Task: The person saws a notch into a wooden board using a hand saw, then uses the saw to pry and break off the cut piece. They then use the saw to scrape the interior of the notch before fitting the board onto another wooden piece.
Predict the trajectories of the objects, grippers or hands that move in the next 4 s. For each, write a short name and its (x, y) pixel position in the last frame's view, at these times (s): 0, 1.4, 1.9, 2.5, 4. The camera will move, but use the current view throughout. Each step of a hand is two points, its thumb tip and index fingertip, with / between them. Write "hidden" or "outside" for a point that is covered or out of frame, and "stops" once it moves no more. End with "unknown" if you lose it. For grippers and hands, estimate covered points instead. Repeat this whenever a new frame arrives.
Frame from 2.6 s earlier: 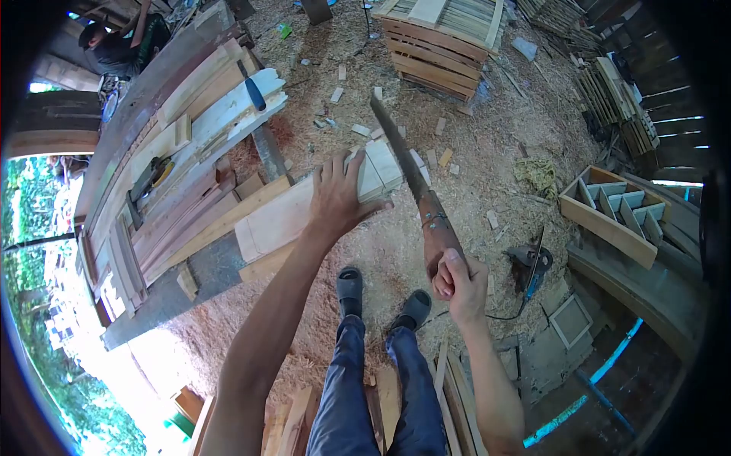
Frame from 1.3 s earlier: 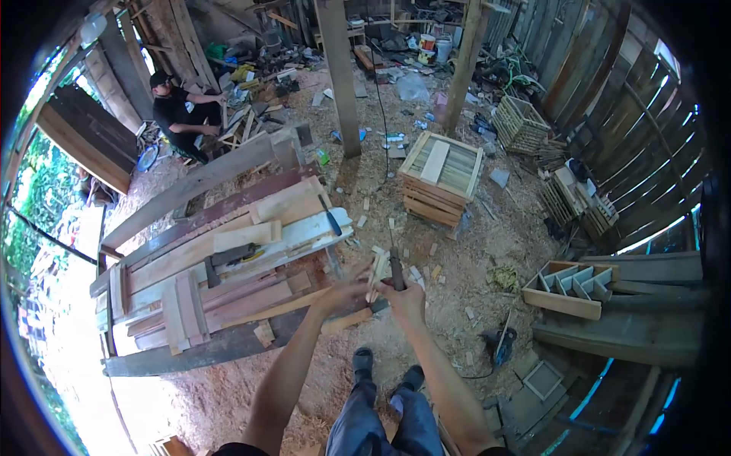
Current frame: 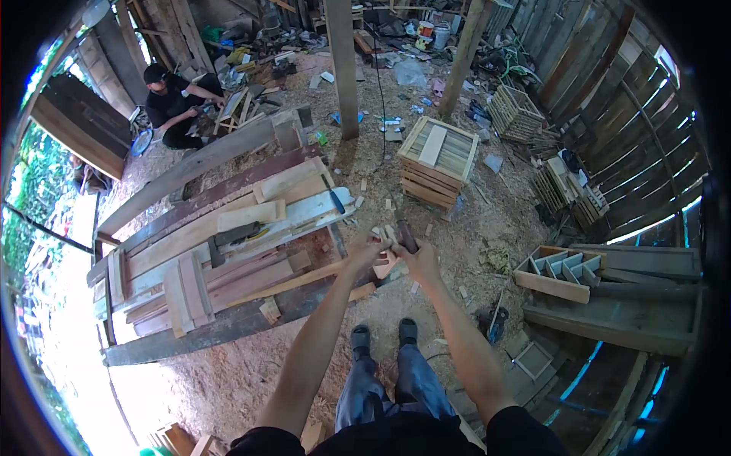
hand saw with brown wooden handle: (404, 228) (419, 238) (398, 216) (414, 254) (384, 231)
short pale notched wooden board: (384, 253) (397, 253) (389, 250) (388, 254) (371, 243)
left hand: (387, 238)/(382, 227) (399, 239)/(397, 243) (389, 225)/(390, 228) (384, 234)/(378, 231) (376, 223)/(374, 225)
right hand: (394, 249)/(402, 252) (409, 256)/(409, 263) (393, 240)/(397, 246) (428, 293)/(429, 306) (401, 257)/(402, 283)

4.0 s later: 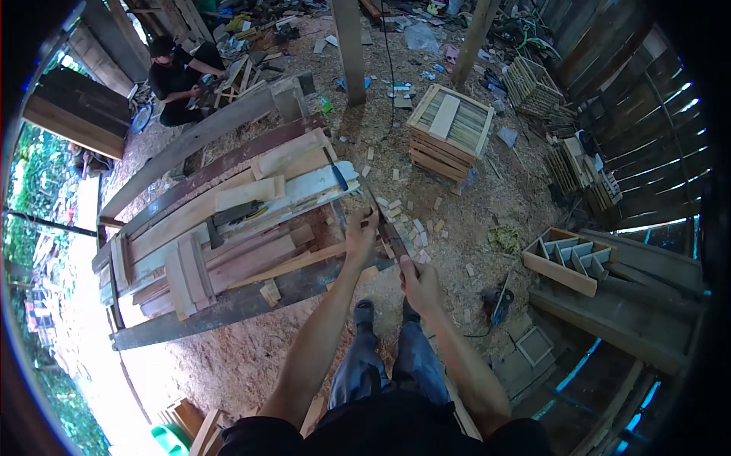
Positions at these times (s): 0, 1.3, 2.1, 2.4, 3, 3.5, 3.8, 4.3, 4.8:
hand saw with brown wooden handle: (386, 226) (390, 229) (417, 266) (403, 244) (407, 232) (437, 198) (411, 177) (422, 181) (471, 218)
short pale notched wooden board: (372, 234) (378, 240) (397, 238) (388, 241) (394, 238) (397, 236) (391, 230) (392, 222) (419, 229)
left hand: (378, 212)/(376, 213) (382, 221)/(379, 217) (396, 223)/(390, 218) (392, 219)/(383, 209) (397, 221)/(393, 211) (389, 217)/(389, 209) (386, 198)/(388, 195) (390, 195)/(366, 181) (427, 242)/(419, 209)
right hand: (404, 257)/(404, 283) (403, 258)/(402, 283) (434, 300)/(430, 330) (413, 278)/(410, 305) (414, 257)/(415, 279) (426, 224)/(429, 238) (409, 212)/(413, 217) (405, 204)/(410, 204) (458, 233)/(456, 231)

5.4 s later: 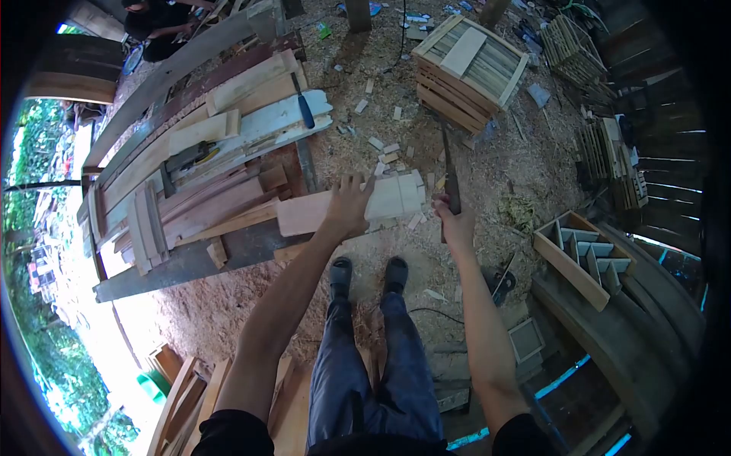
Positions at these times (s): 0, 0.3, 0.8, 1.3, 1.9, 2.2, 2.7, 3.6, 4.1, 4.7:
hand saw with brown wooden handle: (449, 169) (423, 177) (433, 180) (440, 180) (434, 183) (435, 187) (446, 185) (421, 174) stops
short pale notched wooden board: (351, 205) (341, 210) (347, 212) (347, 212) (348, 211) (352, 213) (365, 212) (365, 204) (366, 204) (372, 205)
left hand: (364, 223)/(372, 177) (358, 220)/(365, 182) (388, 210)/(379, 184) (389, 210)/(378, 184) (387, 209)/(379, 180) (397, 221)/(392, 181) (400, 226)/(406, 185) (379, 215)/(382, 184) (385, 208)/(409, 179) (386, 210)/(409, 181)
right hand: (438, 201)/(437, 198) (408, 202)/(414, 197) (410, 211)/(417, 211) (407, 209)/(418, 207) (414, 208)/(423, 207) (422, 213)/(427, 210) (427, 212)/(433, 206) (411, 197)/(410, 196) (410, 190)/(411, 193) (411, 194)/(411, 200)

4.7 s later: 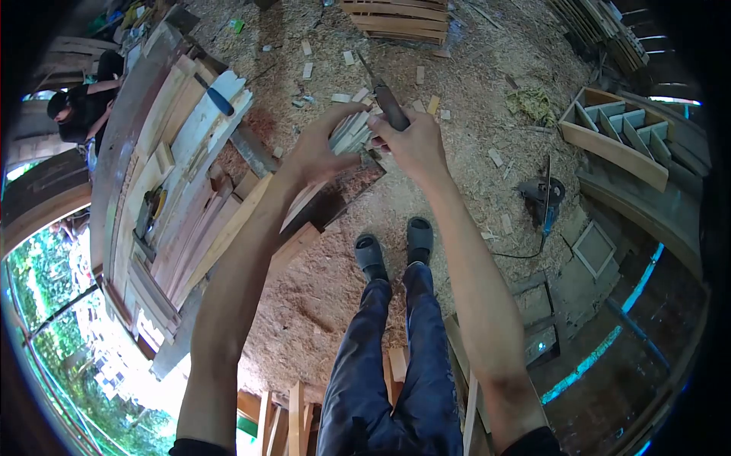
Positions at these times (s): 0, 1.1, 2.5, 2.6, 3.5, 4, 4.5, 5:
hand saw with brown wooden handle: (379, 88) (389, 99) (387, 188) (389, 186) (409, 208) (406, 204) (344, 144) (324, 136)
short pale notched wooden board: (327, 163) (310, 183) (307, 190) (307, 190) (308, 189) (309, 188) (307, 188) (304, 194)
left hand: (351, 161)/(364, 105) (365, 175)/(341, 144) (306, 135)/(309, 149) stops
right hand: (374, 121)/(381, 130) (378, 124)/(391, 132) (423, 249)/(438, 272) (425, 247)/(439, 268) (443, 269)/(452, 287) (438, 255)/(449, 274) (378, 185)/(389, 211) (358, 153)/(388, 191)

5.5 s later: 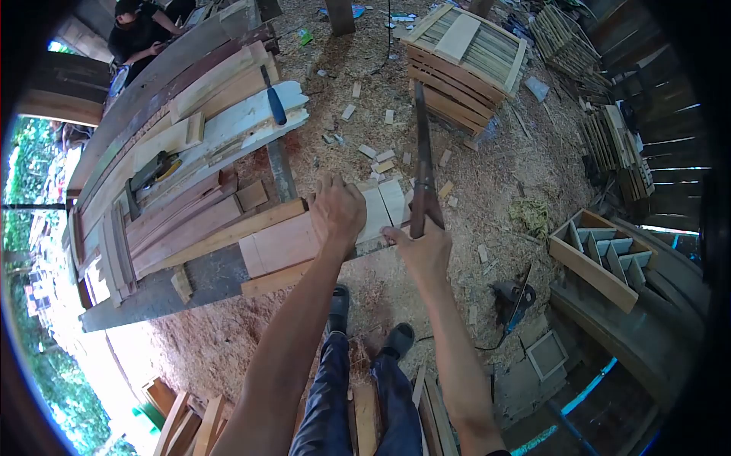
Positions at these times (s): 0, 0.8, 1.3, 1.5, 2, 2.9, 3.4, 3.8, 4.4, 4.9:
hand saw with brown wooden handle: (424, 165) (419, 172) (455, 143) (502, 39) hidden hidden (516, 201) (445, 213) (412, 193) (415, 241)
short pale notched wooden board: (326, 229) (326, 228) (327, 206) (329, 189) hidden hidden (329, 229) (341, 231) (322, 233) (323, 230)
left hand: (347, 183)/(342, 186) (349, 186)/(343, 185) (380, 207)/(366, 157) (345, 195)/(349, 127) unknown
right hand: (391, 228)/(410, 230) (397, 218)/(410, 226) (411, 192)/(441, 202) (451, 170)/(512, 182) unknown

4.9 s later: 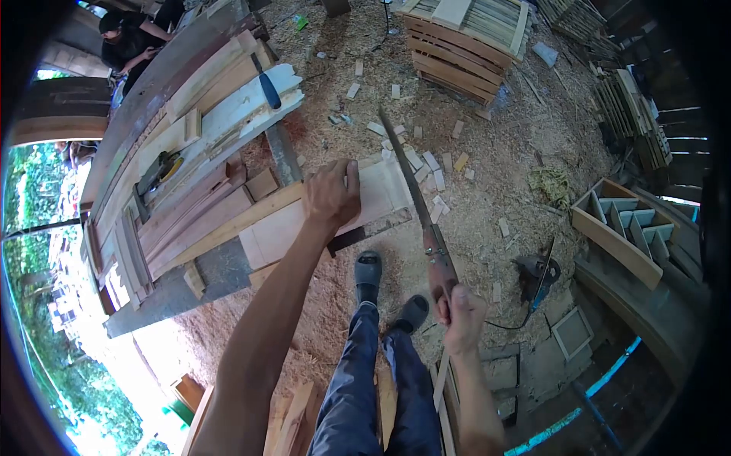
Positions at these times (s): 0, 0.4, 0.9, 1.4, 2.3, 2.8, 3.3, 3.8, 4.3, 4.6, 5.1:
hand saw with brown wooden handle: (424, 217) (403, 221) (397, 210) (397, 212) (404, 247) (443, 211) (410, 226) (449, 186) (423, 158) (417, 153) (413, 153)
left hand: (352, 165)/(350, 166) (376, 180)/(355, 162) (374, 180)/(353, 162) (371, 180)/(352, 162) (378, 184)/(353, 161) (371, 180)/(357, 160) (366, 177)/(358, 161) (364, 173)/(354, 156) (358, 168)/(349, 161) (358, 169)/(348, 160) (303, 217)/(293, 206)
right hand: (463, 283)/(443, 312) (431, 280)/(426, 304) (424, 268)/(422, 292) (419, 278)/(419, 301) (427, 312)/(424, 327) (473, 267)/(455, 301) (444, 280)/(435, 308) (427, 217)/(428, 235) (400, 192)/(405, 195) (400, 194)/(406, 190) (399, 195)/(410, 196)

